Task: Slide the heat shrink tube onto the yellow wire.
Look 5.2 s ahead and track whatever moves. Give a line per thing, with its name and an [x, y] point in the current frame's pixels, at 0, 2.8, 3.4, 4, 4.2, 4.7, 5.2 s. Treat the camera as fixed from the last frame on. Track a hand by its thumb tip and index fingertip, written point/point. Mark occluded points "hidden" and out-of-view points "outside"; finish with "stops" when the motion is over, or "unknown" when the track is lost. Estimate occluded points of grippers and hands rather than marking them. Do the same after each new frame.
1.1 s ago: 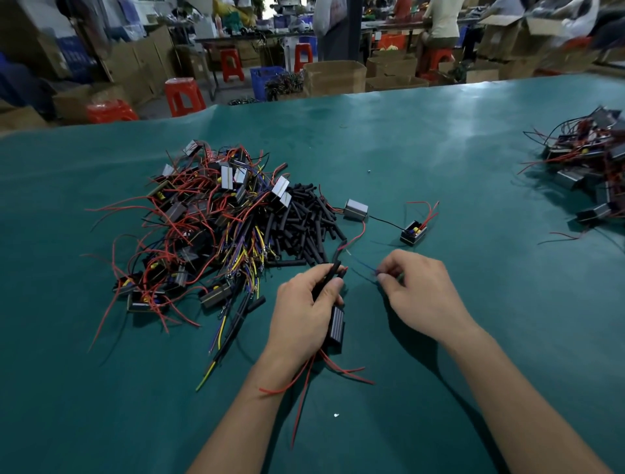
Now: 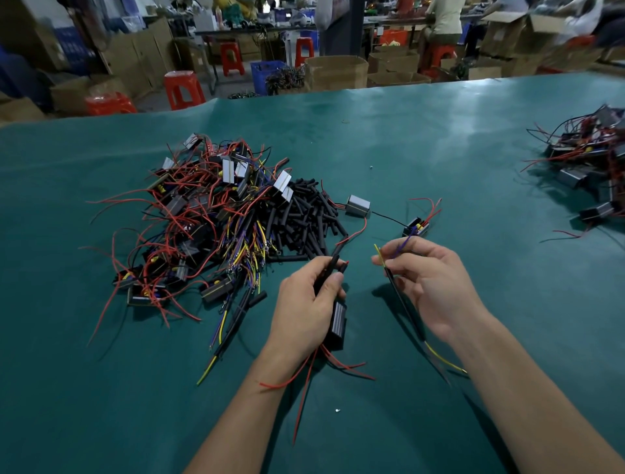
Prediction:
black-sleeved cable with yellow and blue wires: [230, 332] [247, 292] [405, 301] [404, 311] [401, 311] [383, 269] [363, 269]
black-sleeved cable with long yellow wire: [406, 305] [172, 317] stops
black heat shrink tube: [328, 269] hidden [334, 271] [338, 269] [340, 263] [337, 266] [337, 269]
left hand: [340, 273]/[347, 267] [325, 281]/[330, 284] [339, 276]/[350, 271] [338, 277]/[339, 290] [344, 264]/[336, 290] [335, 267]/[337, 293] [333, 276]/[324, 298]
right hand: [384, 267]/[386, 256] [259, 269]/[237, 281] [385, 274]/[371, 247] [372, 262]/[367, 257] [373, 258]/[374, 256] [457, 238]/[444, 243] [369, 273]/[367, 251]

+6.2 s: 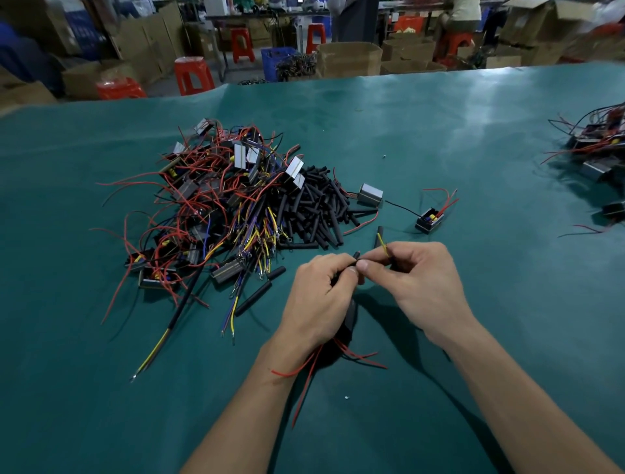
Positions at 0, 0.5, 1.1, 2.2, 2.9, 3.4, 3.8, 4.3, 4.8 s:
metal-cased module with red wires: [348, 318] [349, 321] [345, 332] [352, 321] [351, 322] [351, 321] [349, 318] stops
black-sleeved cable with yellow and blue wires: [394, 264] [420, 260] [427, 289] [415, 258] [418, 261] [418, 260] [418, 266] [438, 309] [412, 300]
black heat shrink tube: [352, 260] [361, 261] [358, 276] [360, 265] [364, 268] [365, 268] [359, 265] [356, 264] [353, 260]
left hand: [354, 266]/[359, 284] [366, 263]/[355, 291] [370, 271]/[358, 297] [364, 269]/[368, 272] [371, 274]/[373, 271] [362, 274]/[361, 284] [359, 272]/[359, 281] [357, 270]/[359, 278] [356, 266]/[358, 272]
right hand: [359, 262]/[359, 261] [376, 261]/[380, 263] [377, 264]/[381, 268] [375, 264]/[377, 261] [377, 262]/[376, 263] [381, 257]/[381, 261] [380, 273]/[383, 272] [388, 257]/[389, 261] [390, 250]/[388, 242]

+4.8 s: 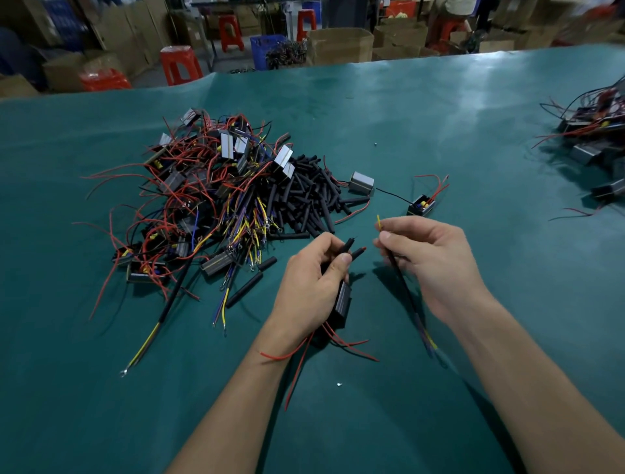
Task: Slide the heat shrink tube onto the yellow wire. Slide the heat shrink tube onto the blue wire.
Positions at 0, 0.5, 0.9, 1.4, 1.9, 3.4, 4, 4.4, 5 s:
black-sleeved cable with yellow and blue wires: [403, 286] [371, 290] [349, 287] [347, 292] [346, 294] [356, 301] [351, 294] [352, 297] [347, 307]
black heat shrink tube: [344, 248] [350, 251] [339, 244] [337, 243] [331, 242] [332, 246] [334, 247] stops
black heat shrink tube: [356, 254] [363, 258] [352, 249] [350, 247] [342, 243] [345, 246] [344, 247] hidden hidden
left hand: [348, 254]/[349, 260] [351, 259]/[357, 261] [345, 251]/[352, 252] [342, 251]/[346, 250] [338, 249]/[345, 238] [342, 255]/[342, 236] [343, 254]/[343, 236] [345, 256]/[349, 241] [347, 259]/[351, 244]
right hand: [381, 237]/[379, 229] [374, 243]/[379, 240] [361, 252]/[365, 249] [362, 248]/[364, 251] [368, 255]/[361, 251] [348, 251]/[351, 245] [368, 237]/[365, 241] [359, 241]/[357, 245] [359, 252]/[360, 253]

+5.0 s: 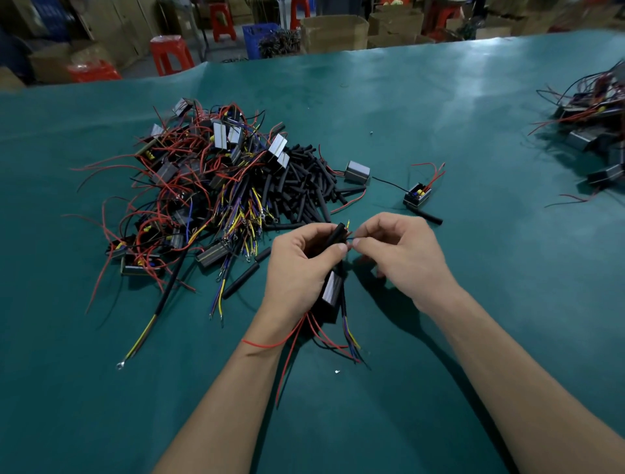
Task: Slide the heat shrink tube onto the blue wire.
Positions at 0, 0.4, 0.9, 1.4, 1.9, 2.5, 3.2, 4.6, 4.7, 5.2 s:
black-sleeved cable with yellow and blue wires: [344, 296] [342, 298] [342, 298] [341, 298] [351, 296] [351, 296] [354, 301] [353, 308] stops
black heat shrink tube: [334, 236] [338, 239] [339, 240] [340, 241] [340, 240] [336, 238] [339, 241] stops
left hand: [344, 249]/[348, 233] [346, 251]/[353, 236] [346, 252]/[354, 238] [351, 247]/[355, 239] [353, 245]/[356, 243] [346, 241]/[354, 244] [353, 247]/[355, 248] [351, 256]/[354, 256] stops
right hand: [355, 241]/[356, 243] [356, 238]/[354, 230] [357, 240]/[352, 231] [356, 237]/[354, 237] [360, 236]/[356, 237] [359, 239]/[357, 245] [358, 241]/[361, 247] [359, 261]/[363, 256] stops

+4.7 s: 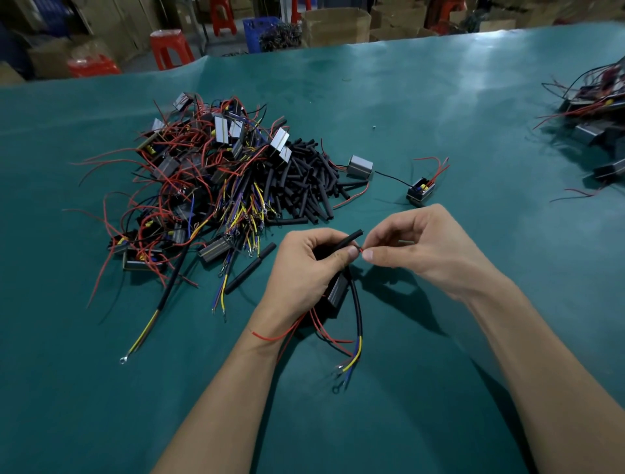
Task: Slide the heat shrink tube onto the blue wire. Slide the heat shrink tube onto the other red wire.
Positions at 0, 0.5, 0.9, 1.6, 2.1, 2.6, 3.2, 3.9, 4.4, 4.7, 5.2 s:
metal-cased module with red wires: [333, 295] [333, 295] [334, 293] [337, 293] [340, 299] [336, 298] [337, 299] [352, 288] [350, 288] [357, 287] [363, 280]
black-sleeved cable with yellow and blue wires: [356, 303] [357, 303] [356, 302] [359, 306] [362, 311] [359, 307] [358, 308] [364, 307] [365, 303] [358, 316] [361, 310]
black heat shrink tube: [347, 239] [345, 238] [345, 237] [346, 237] [347, 238] [348, 242] [346, 237] [361, 230] stops
black heat shrink tube: hidden hidden hidden [357, 241] hidden hidden [355, 243] [366, 238] [367, 235] [374, 232] [373, 232]
left hand: [354, 252]/[357, 252] [353, 250]/[356, 248] [353, 249]/[356, 248] [354, 246]/[363, 238] [352, 251]/[364, 244] [353, 253]/[362, 247] [356, 250]/[356, 234] [356, 250]/[359, 243] stops
right hand: [363, 258]/[367, 252] [362, 255]/[370, 252] [366, 249]/[370, 248] [364, 236]/[369, 240] [363, 241]/[366, 244] [360, 255]/[368, 252] [361, 244]/[365, 242] [372, 232]/[379, 215] [355, 251]/[359, 237] [365, 243]/[375, 225] [372, 238]/[378, 220]

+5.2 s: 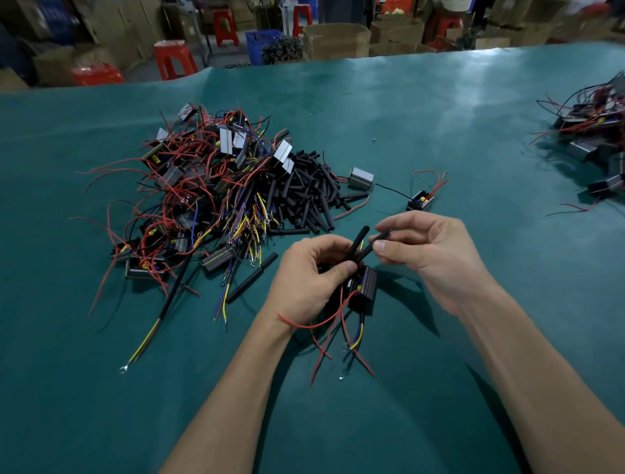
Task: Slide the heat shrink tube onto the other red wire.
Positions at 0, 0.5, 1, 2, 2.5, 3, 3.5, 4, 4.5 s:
metal-cased module with red wires: [363, 290] [364, 291] [355, 298] [347, 301] [347, 300] [348, 300] [347, 301] [345, 303] [342, 305]
black-sleeved cable with yellow and blue wires: [361, 321] [364, 321] [365, 312] [362, 302] stops
black heat shrink tube: [374, 243] [389, 228] [415, 225] [401, 240] [410, 235] [410, 237] [415, 238] [411, 237] [410, 239]
left hand: [351, 267]/[360, 254] [356, 265]/[358, 254] [359, 254]/[360, 257] [354, 250]/[355, 260] [355, 250]/[354, 258] [351, 252]/[355, 256] [356, 254]/[359, 259] [354, 255]/[358, 260] [352, 259]/[354, 268]
right hand: [373, 249]/[379, 232] [379, 238]/[389, 225] [413, 248]/[405, 242] [370, 253]/[369, 257] [368, 253]/[377, 252] [367, 252]/[367, 234] [369, 247]/[374, 245] [367, 249]/[376, 249] [367, 249]/[372, 244]

